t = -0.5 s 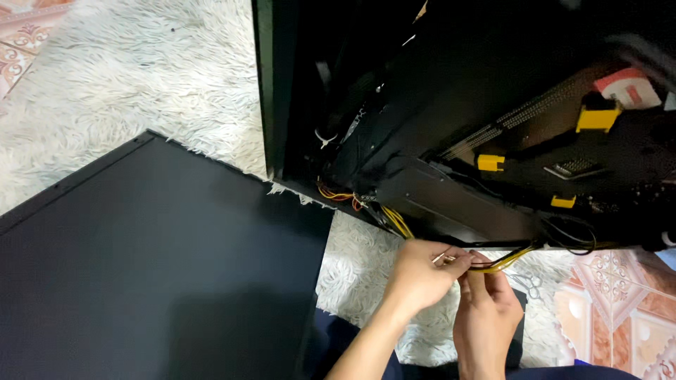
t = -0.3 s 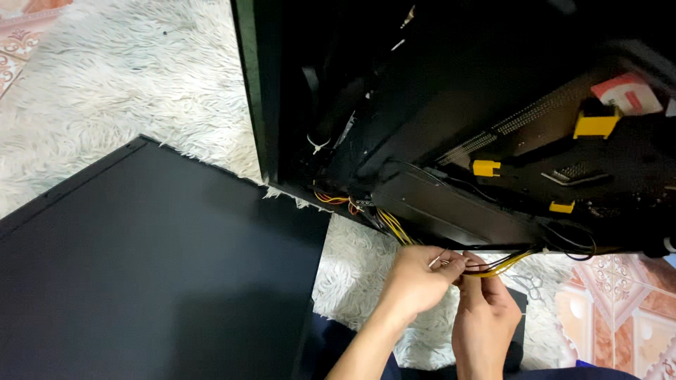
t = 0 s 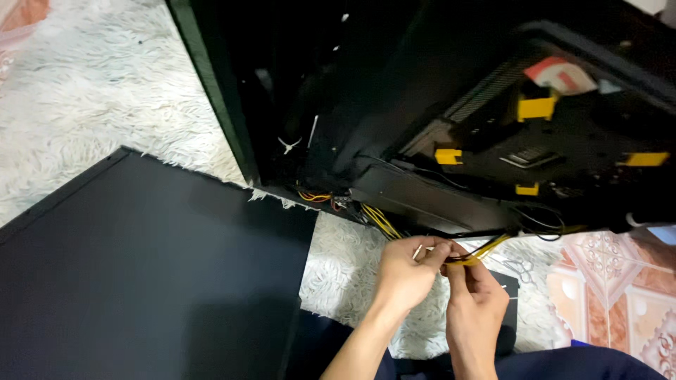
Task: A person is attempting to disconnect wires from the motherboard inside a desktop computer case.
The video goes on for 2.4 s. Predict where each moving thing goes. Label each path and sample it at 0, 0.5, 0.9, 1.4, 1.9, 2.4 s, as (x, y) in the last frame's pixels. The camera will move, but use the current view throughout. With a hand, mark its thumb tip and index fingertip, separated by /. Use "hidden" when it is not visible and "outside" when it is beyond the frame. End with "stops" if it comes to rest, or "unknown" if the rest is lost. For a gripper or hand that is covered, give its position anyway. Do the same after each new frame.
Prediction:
yellow and black cable bundle: (461, 260) (458, 259) (457, 263) (450, 269) (453, 252) (438, 252)
white cable tie: (418, 251) (417, 251) (416, 251) (414, 251) (410, 248) (397, 238)
left hand: (447, 247)/(454, 248) (454, 244)/(449, 257) (452, 246)/(445, 258) (448, 248)/(450, 252) (436, 243)/(443, 249) (420, 230)/(431, 235)
right hand: (449, 258)/(447, 245) (457, 256)/(456, 249) (450, 263)/(455, 251) (441, 268)/(446, 253) (446, 249)/(446, 239) (448, 239)/(442, 236)

